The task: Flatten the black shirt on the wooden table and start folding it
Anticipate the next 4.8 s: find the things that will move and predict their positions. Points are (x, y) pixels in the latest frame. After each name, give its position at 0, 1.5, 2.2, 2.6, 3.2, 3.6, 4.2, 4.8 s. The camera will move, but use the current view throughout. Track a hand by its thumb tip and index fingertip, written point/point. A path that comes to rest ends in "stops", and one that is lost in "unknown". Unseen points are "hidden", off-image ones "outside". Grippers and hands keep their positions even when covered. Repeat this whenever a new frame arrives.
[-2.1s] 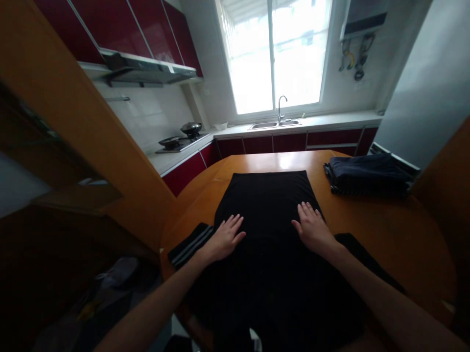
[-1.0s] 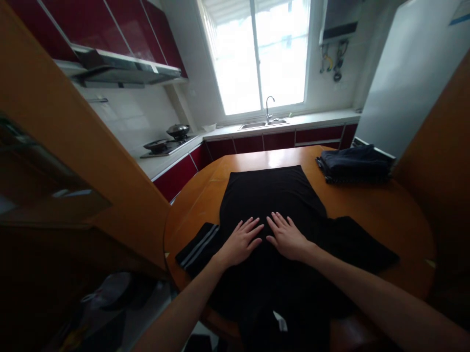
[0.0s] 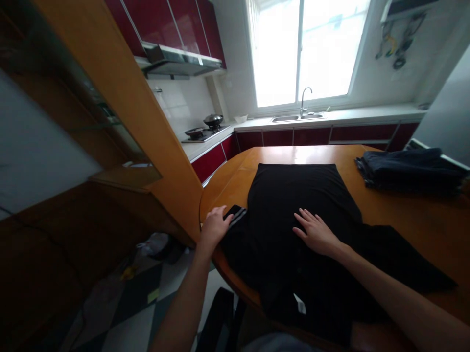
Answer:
left hand: (232, 213)/(228, 206) (267, 211)/(269, 208) (254, 209)/(253, 208) (254, 209)/(253, 208) (255, 217)/(262, 210) (253, 217)/(255, 206) (249, 280)/(252, 247) (259, 200)/(261, 191)
right hand: (294, 228)/(295, 215) (294, 228)/(295, 215) (277, 237)/(273, 220) (238, 294)/(227, 267) (251, 256)/(246, 238) (256, 240)/(250, 238) (264, 228)/(262, 214) (264, 229)/(262, 214)

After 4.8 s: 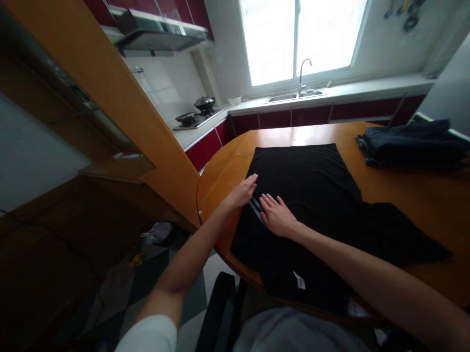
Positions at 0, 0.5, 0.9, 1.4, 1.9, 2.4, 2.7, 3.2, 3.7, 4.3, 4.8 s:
left hand: (256, 185)/(258, 176) (259, 175)/(261, 170) (265, 179)/(266, 174) (248, 170)/(251, 168) (259, 176)/(261, 174) (256, 173)/(258, 171) (255, 174)/(257, 171) (255, 175)/(257, 173) (254, 174)/(255, 172) (266, 177)/(269, 176) (262, 178)/(265, 177)

